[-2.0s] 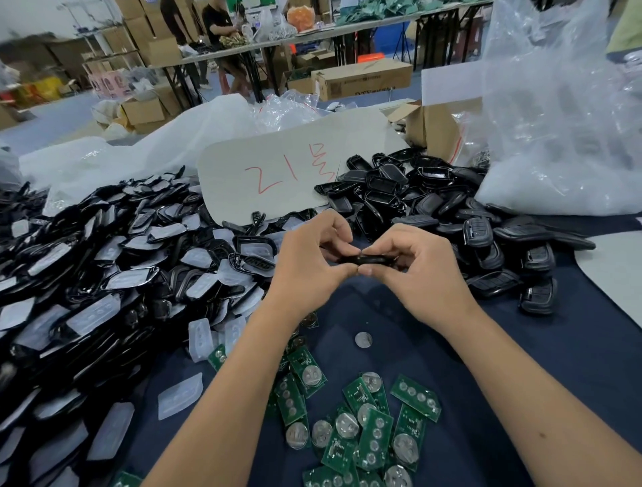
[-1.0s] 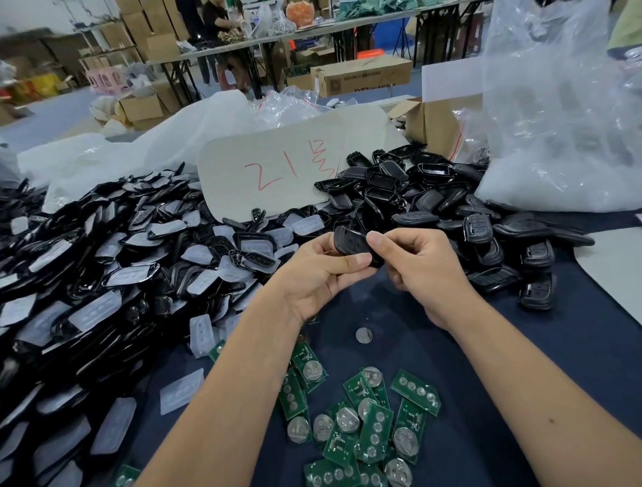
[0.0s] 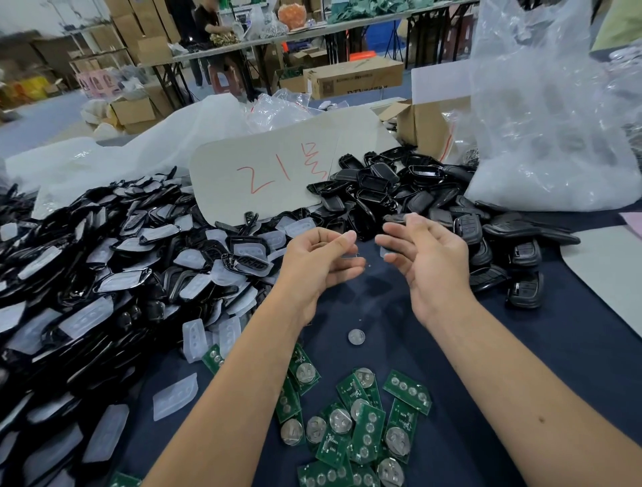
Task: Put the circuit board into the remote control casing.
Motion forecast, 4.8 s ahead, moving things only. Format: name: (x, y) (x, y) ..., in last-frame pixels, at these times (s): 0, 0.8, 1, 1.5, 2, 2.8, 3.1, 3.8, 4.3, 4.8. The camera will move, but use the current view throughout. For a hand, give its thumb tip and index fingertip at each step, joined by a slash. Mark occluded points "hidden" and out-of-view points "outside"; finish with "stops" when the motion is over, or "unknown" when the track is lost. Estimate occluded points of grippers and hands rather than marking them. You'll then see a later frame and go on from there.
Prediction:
black remote casing half: hidden (304, 251) (312, 259) (299, 261) (296, 243) (328, 267) (330, 267) (337, 258) (272, 250) (103, 236)
green circuit board: (301, 315) (301, 315) (301, 315) (301, 315) (311, 296) (345, 259) (346, 260) (347, 255) (296, 249) (118, 234)
left hand: (354, 234)/(347, 243) (302, 234)/(305, 244) (306, 240)/(308, 247) (303, 240)/(302, 245) (290, 237)/(292, 238) (332, 264)/(334, 259) (338, 264)/(333, 259) (342, 264)/(327, 255) (296, 246)/(290, 238) (107, 229)/(102, 229)
right hand: (409, 217)/(399, 220) (335, 245)/(333, 249) (324, 265)/(332, 244) (315, 282)/(335, 268) (309, 275)/(308, 281) (359, 253)/(356, 247) (359, 253)/(357, 246) (348, 251)/(366, 237) (324, 258)/(329, 255) (200, 267)/(199, 261)

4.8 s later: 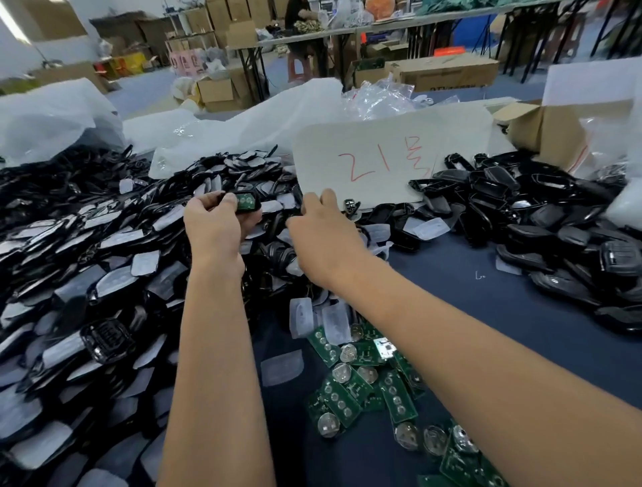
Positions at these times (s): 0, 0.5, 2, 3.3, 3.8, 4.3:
black remote casing half: (239, 203) (248, 196) (516, 303) (516, 303) (487, 287) (473, 252)
green circuit board: (244, 203) (250, 195) (504, 301) (504, 301) (481, 283) (465, 252)
black remote cover with button pad: hidden hidden (484, 264) (496, 241) (548, 231) (486, 254)
left hand: (229, 197)/(224, 196) (237, 192)/(233, 192) (479, 263)/(478, 252) (484, 263)/(487, 259) (477, 291)/(456, 269) (444, 247)/(443, 234)
right hand: (306, 247)/(308, 241) (299, 236)/(297, 237) (495, 249)/(504, 232) (488, 246)/(491, 238) (579, 221)/(545, 211) (508, 245)/(483, 237)

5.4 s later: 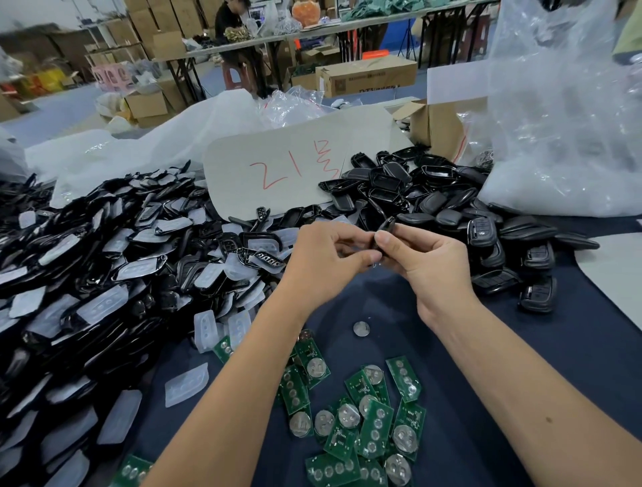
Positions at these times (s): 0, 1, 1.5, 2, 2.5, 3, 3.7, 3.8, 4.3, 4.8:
black remote casing half: (375, 244) (370, 263) (362, 261) (362, 261) (363, 256) (366, 250) (371, 249) (371, 248) (375, 246) (367, 248)
black remote cover with button pad: (382, 234) (373, 261) (366, 257) (366, 257) (367, 252) (368, 248) (372, 247) (372, 246) (376, 245) (369, 246)
left hand: (376, 255)/(381, 240) (362, 262)/(364, 262) (347, 249)/(354, 256) (348, 251)/(354, 254) (353, 255)/(358, 246) (355, 260)/(354, 246) (361, 254)/(359, 243) (359, 253)/(360, 240) (362, 249)/(366, 236) (345, 237)/(362, 234)
right hand: (378, 235)/(383, 224) (379, 241)/(373, 241) (368, 271)/(365, 241) (370, 271)/(364, 242) (379, 250)/(373, 243) (378, 252)/(376, 240) (377, 254)/(378, 241) (377, 251)/(381, 240) (380, 250)/(377, 236) (368, 260)/(368, 236)

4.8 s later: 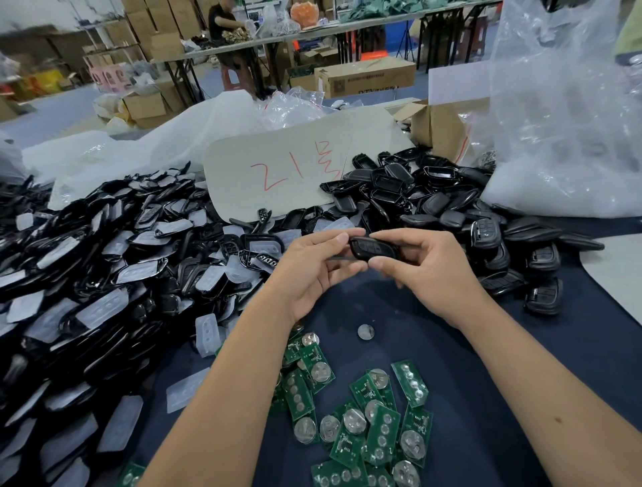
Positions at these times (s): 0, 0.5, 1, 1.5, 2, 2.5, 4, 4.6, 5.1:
left hand: (348, 239)/(366, 235) (347, 242)/(366, 239) (347, 239)/(367, 246) (350, 240)/(362, 247) (356, 267)/(364, 247) (354, 267)/(361, 247) (363, 248)/(366, 230) (364, 254)/(368, 238) (373, 261)/(366, 239)
right hand: (372, 262)/(371, 237) (372, 264)/(369, 238) (373, 267)/(368, 242) (372, 268)/(366, 244) (373, 261)/(368, 243) (373, 262)/(367, 241) (381, 246)/(380, 225) (376, 255)/(378, 239) (377, 241)/(382, 229)

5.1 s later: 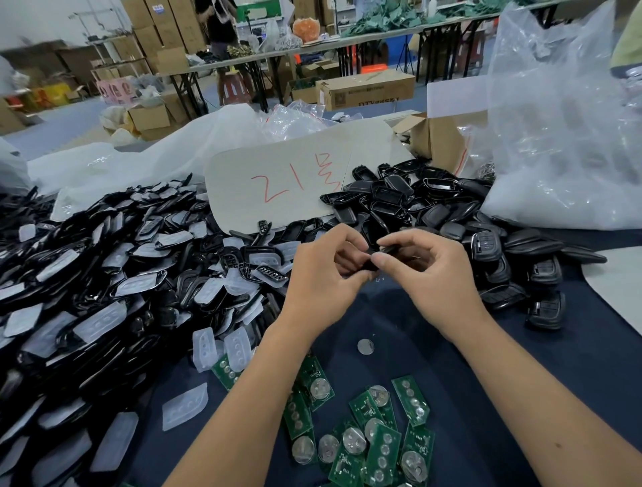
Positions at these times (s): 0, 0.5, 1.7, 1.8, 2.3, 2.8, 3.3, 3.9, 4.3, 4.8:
black remote casing half: (375, 257) (376, 263) (373, 255) (379, 263) (366, 272) (302, 231) (85, 240) (180, 185) (353, 281) (353, 284)
green circuit board: hidden hidden hidden hidden (366, 273) (301, 233) (84, 238) (181, 187) (353, 282) (353, 284)
black remote cover with button pad: (377, 254) (381, 263) (375, 254) (381, 262) (385, 273) (392, 266) (202, 262) stops
black remote cover with button pad: hidden hidden hidden hidden hidden hidden hidden (227, 235) (386, 261) (380, 266)
left hand: (372, 274)/(365, 252) (371, 266)/(382, 259) (377, 261)/(364, 251) (393, 275)/(378, 259) (366, 270)/(363, 258) (300, 238)/(300, 228) (85, 243)/(74, 238) (181, 193)/(175, 182) (348, 272)/(343, 269) (364, 268)/(367, 260)
right hand: (377, 254)/(382, 242) (380, 258)/(373, 239) (381, 242)/(374, 257) (380, 244)/(370, 261) (381, 247)/(376, 279) (380, 263)/(370, 267) (194, 234)/(196, 222) (239, 235)/(241, 253) (402, 251)/(381, 246) (389, 246)/(392, 233)

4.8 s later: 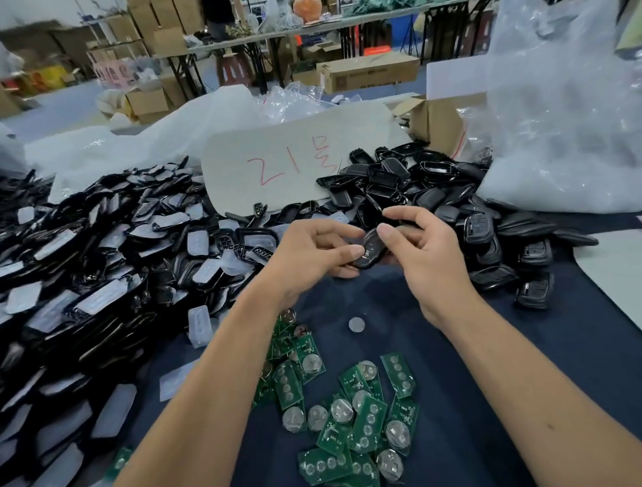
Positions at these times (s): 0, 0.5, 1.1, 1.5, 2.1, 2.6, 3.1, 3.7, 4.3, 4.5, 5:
black remote casing half: (345, 264) (345, 267) (345, 260) (341, 239) (349, 236) (370, 241) (370, 252) (372, 247) (369, 257) (369, 240) (358, 239)
green circuit board: (345, 265) (345, 267) (346, 262) (341, 240) (349, 237) hidden hidden hidden hidden hidden hidden
black remote cover with button pad: (372, 247) (370, 225) (383, 232) (377, 238) (373, 241) (375, 237) (373, 250) (373, 244) (369, 255) (372, 238) (359, 237)
left hand: (357, 249)/(360, 242) (361, 234)/(355, 236) (346, 248)/(340, 242) (344, 238)/(336, 232) (350, 235)/(341, 237) (362, 244)/(370, 241) (363, 267)/(371, 254) (360, 260)/(358, 250) (358, 267)/(362, 246) (363, 260)/(360, 229) (369, 253)/(362, 232)
right hand: (381, 228)/(385, 215) (382, 231)/(386, 220) (384, 225)/(385, 212) (383, 233)/(371, 222) (378, 235)/(371, 227) (370, 233)/(376, 221) (377, 231)/(370, 219) (380, 243)/(371, 233) (363, 269)/(364, 254) (367, 250)/(369, 226) (375, 223)/(387, 258)

